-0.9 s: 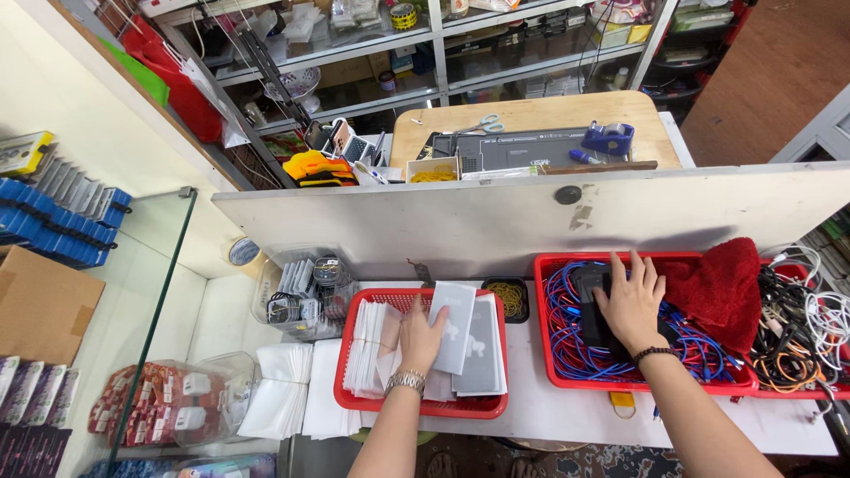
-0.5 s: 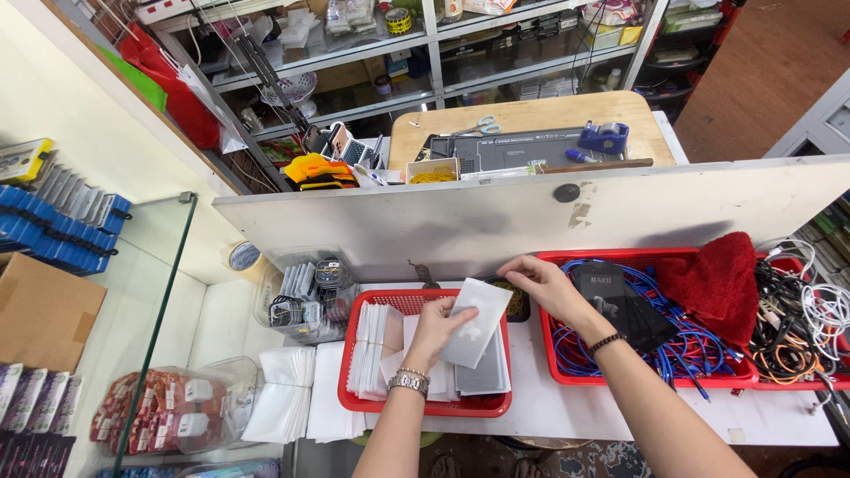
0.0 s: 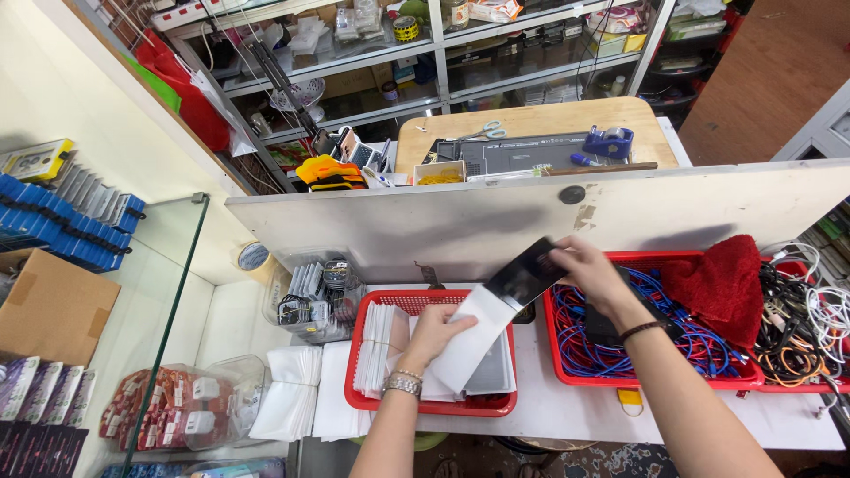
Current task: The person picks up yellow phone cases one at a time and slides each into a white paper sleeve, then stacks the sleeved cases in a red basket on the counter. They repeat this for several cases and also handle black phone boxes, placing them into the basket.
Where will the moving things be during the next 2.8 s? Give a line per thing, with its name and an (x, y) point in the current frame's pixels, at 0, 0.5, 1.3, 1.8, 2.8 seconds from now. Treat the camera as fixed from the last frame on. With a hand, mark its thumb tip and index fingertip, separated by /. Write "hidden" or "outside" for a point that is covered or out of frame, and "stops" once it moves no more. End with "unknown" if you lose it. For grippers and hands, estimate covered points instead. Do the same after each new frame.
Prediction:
white translucent sleeve: (471, 339) (499, 330) (461, 388) (461, 388) hidden
white translucent sleeve: hidden hidden (508, 306) (526, 367) (471, 340)
flat black phone panel: hidden (602, 299) (602, 299) (582, 311) hidden
left hand: (472, 320)/(472, 316) (488, 322)/(463, 322) (511, 291)/(516, 293) (546, 356)/(550, 357) (455, 315)/(433, 284)
right hand: (555, 254)/(549, 253) (589, 292)/(602, 257) (512, 334)/(509, 325) (611, 297)/(609, 293) (584, 265)/(605, 232)

